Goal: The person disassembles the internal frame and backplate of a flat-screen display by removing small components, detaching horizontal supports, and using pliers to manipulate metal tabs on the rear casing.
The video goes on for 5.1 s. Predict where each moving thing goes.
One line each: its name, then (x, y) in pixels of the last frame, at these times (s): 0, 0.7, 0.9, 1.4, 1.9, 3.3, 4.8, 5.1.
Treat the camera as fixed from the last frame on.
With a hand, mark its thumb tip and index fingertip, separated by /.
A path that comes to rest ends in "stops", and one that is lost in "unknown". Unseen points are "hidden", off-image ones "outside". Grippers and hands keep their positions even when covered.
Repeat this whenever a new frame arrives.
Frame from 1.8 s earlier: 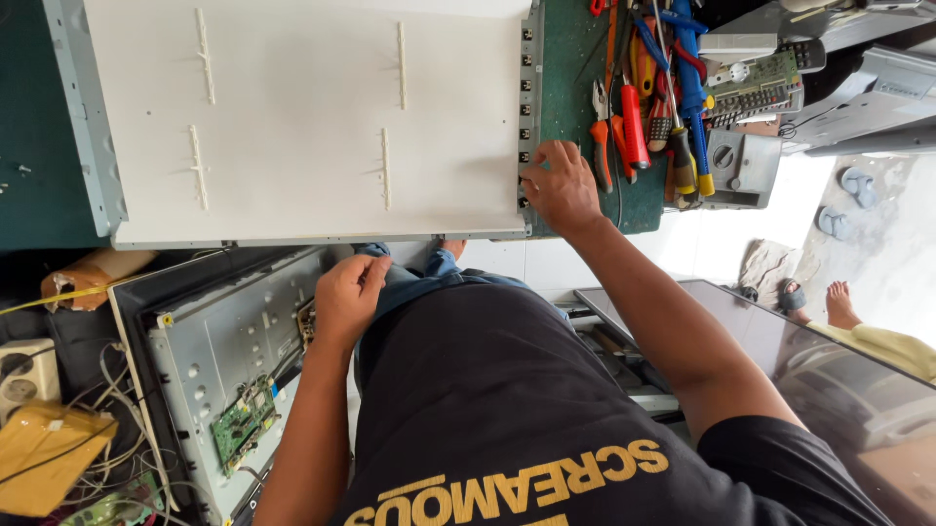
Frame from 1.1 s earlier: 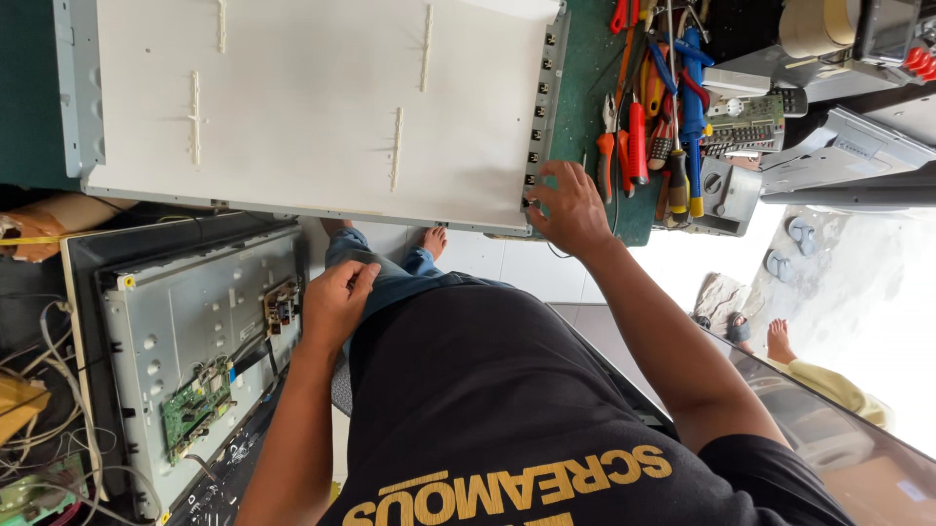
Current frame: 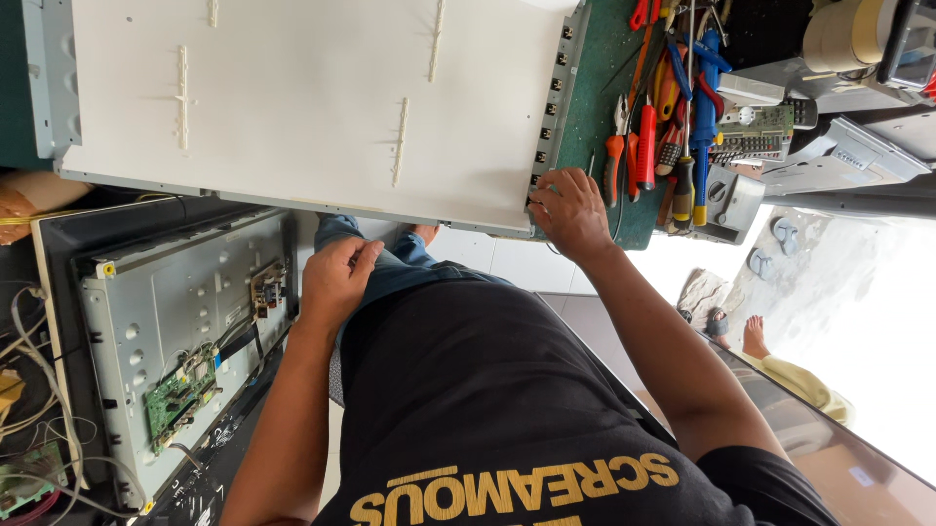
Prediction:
metal display backplate with white lining: (306, 76) (306, 76) (306, 76) (329, 60) outside (326, 69) (337, 67) (337, 67)
left hand: (381, 252)/(372, 261) (388, 247)/(383, 249) (386, 239)/(376, 226) (358, 221)/(369, 209) (382, 20)/outside (353, 215)/(338, 204) (379, 211)/(379, 199) (406, 167)/(398, 154)
right hand: (532, 212)/(536, 207) (535, 216)/(535, 211) (548, 215)/(558, 209) (539, 223)/(545, 213) (761, 112)/(709, 91) (585, 198)/(554, 197) (500, 265)/(509, 239) (527, 266)/(532, 250)

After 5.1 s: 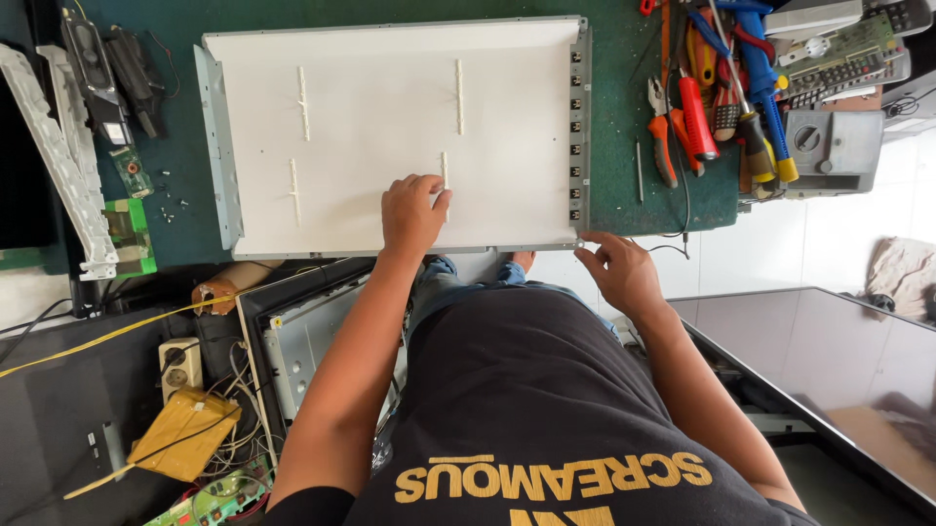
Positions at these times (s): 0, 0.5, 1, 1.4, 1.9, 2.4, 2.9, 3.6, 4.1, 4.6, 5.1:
metal display backplate with white lining: (392, 142) (392, 142) (392, 142) (392, 142) (392, 142) (392, 142) (392, 142) (365, 44) outside outside (342, 13)
left hand: (450, 201)/(442, 192) (448, 194)/(444, 195) (448, 194)/(446, 195) (447, 196)/(444, 195) (445, 199)/(443, 197) (449, 199)/(445, 196) (444, 264)/(426, 230) (263, 97)/(265, 71) outside outside (296, 36)/outside
right hand: (580, 263)/(584, 247) (637, 280)/(638, 270) (621, 301)/(622, 290) (627, 316)/(615, 310) (625, 246)/(630, 248) (639, 198)/(652, 185) (624, 211)/(646, 195) (751, 82)/(703, 80) (586, 291)/(579, 300) (571, 362)/(572, 376) (604, 333)/(603, 339)

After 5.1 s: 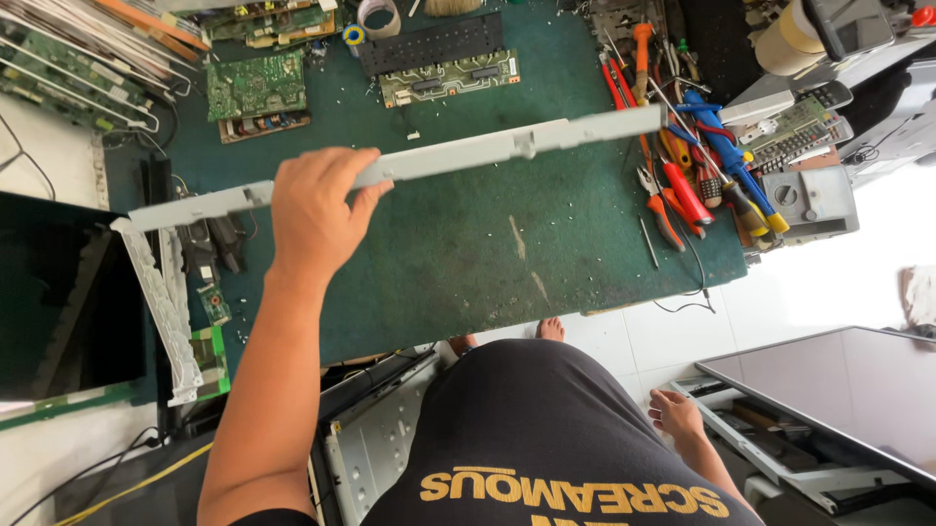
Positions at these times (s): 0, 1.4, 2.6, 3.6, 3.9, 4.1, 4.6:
metal display backplate with white lining: (402, 164) (417, 231) (411, 244) (422, 249) (422, 252) (423, 254) (437, 242)
left hand: (389, 188)/(377, 165) (400, 303)/(428, 292) (412, 316)/(433, 310) (296, 338)/(295, 323) (290, 301)/(281, 297) (289, 301)/(283, 295) (295, 287)/(292, 282)
right hand: (653, 396)/(653, 402) (634, 389)/(643, 389) (620, 361)/(631, 362) (650, 315)/(649, 323) (594, 250)/(605, 249) (592, 241)/(600, 241) (604, 225)/(605, 229)

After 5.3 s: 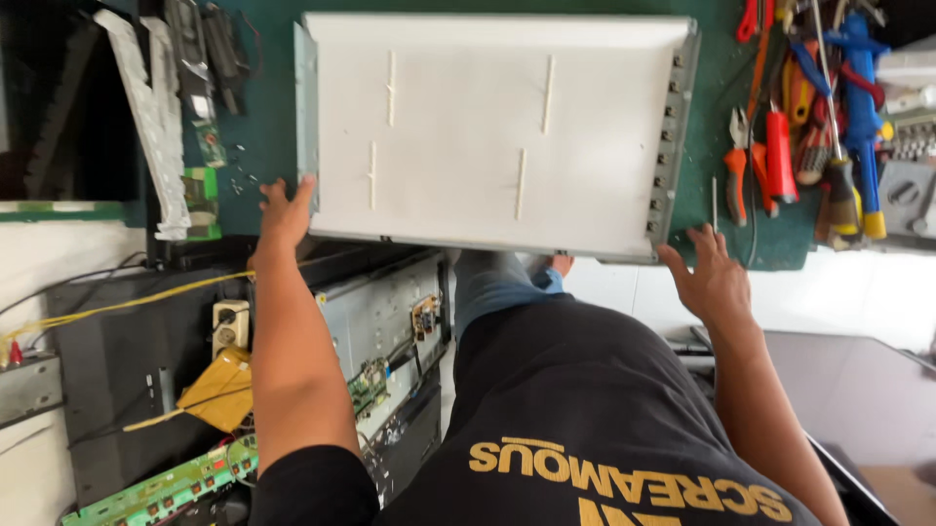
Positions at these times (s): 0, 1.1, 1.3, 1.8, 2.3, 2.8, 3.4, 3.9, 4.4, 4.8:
metal display backplate with white lining: (483, 134) (483, 134) (483, 134) (452, 130) (466, 129) (464, 20) (458, 22) outside (509, 94) (496, 202)
small blue-handled cutting pliers: (816, 51) (816, 51) (816, 51) (816, 51) (816, 51) (816, 51) (859, 1) (799, 99) (757, 199) (751, 280)
left hand: (308, 183)/(280, 190) (317, 179)/(279, 186) (306, 181)/(271, 182) (417, 245)/(422, 228) (398, 226)/(399, 222) (342, 54)/(325, 10) (353, 56)/(333, 18) outside (379, 139)/(353, 109) (436, 304)/(407, 259)
right hand: (664, 258)/(692, 241) (666, 263)/(693, 242) (661, 260)/(683, 240) (644, 233)/(661, 229) (697, 216)/(684, 224) (814, 48)/(812, 59) outside (848, 113)/(814, 131) (778, 214)/(755, 200) (653, 252)/(696, 296)

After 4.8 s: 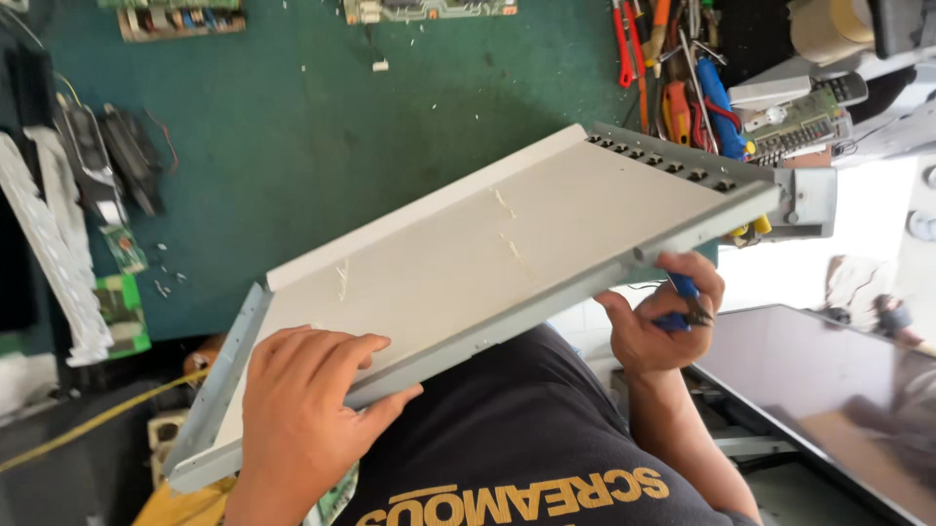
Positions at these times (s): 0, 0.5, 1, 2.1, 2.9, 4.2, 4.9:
metal display backplate with white lining: (453, 278) (449, 282) (465, 258) (413, 153) (404, 164) (409, 170) (402, 161)
small blue-handled cutting pliers: (684, 304) (704, 330) (662, 237) (491, 200) (472, 169) (461, 174) (452, 184)
left hand: (419, 394)/(383, 357) (370, 402)/(370, 354) (537, 227)/(546, 204) (442, 136)/(422, 59) (443, 150)/(446, 89) (448, 164)/(461, 154) (445, 157)/(450, 117)
right hand: (603, 302)/(646, 333) (613, 326)/(655, 340) (582, 234)/(636, 259) (506, 213)/(478, 209) (491, 177)/(481, 201) (484, 184)/(492, 217) (476, 186)/(476, 232)

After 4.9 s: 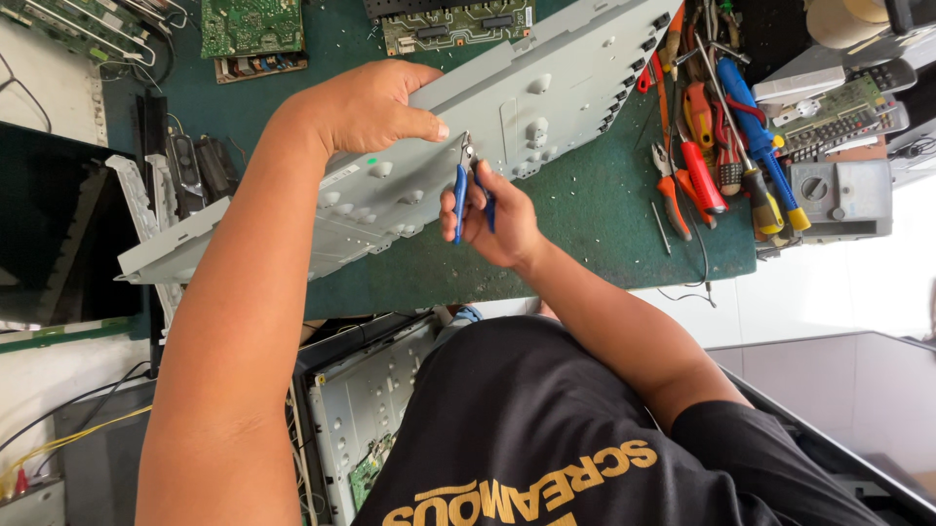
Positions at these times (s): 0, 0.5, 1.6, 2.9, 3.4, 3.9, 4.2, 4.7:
small blue-handled cutting pliers: (469, 178) (499, 155) (482, 176) (500, 165) stops
left hand: (444, 136)/(455, 107) (441, 142)/(454, 137) (443, 147)/(460, 137) (447, 152)/(462, 146) (445, 149)/(452, 147) stops
right hand: (483, 172)/(484, 215) (499, 152)/(523, 182) (498, 175)/(505, 209) (503, 160)/(531, 191) (504, 162)/(535, 189) (503, 157)/(522, 190) (502, 160)/(518, 189) (501, 156)/(526, 191)

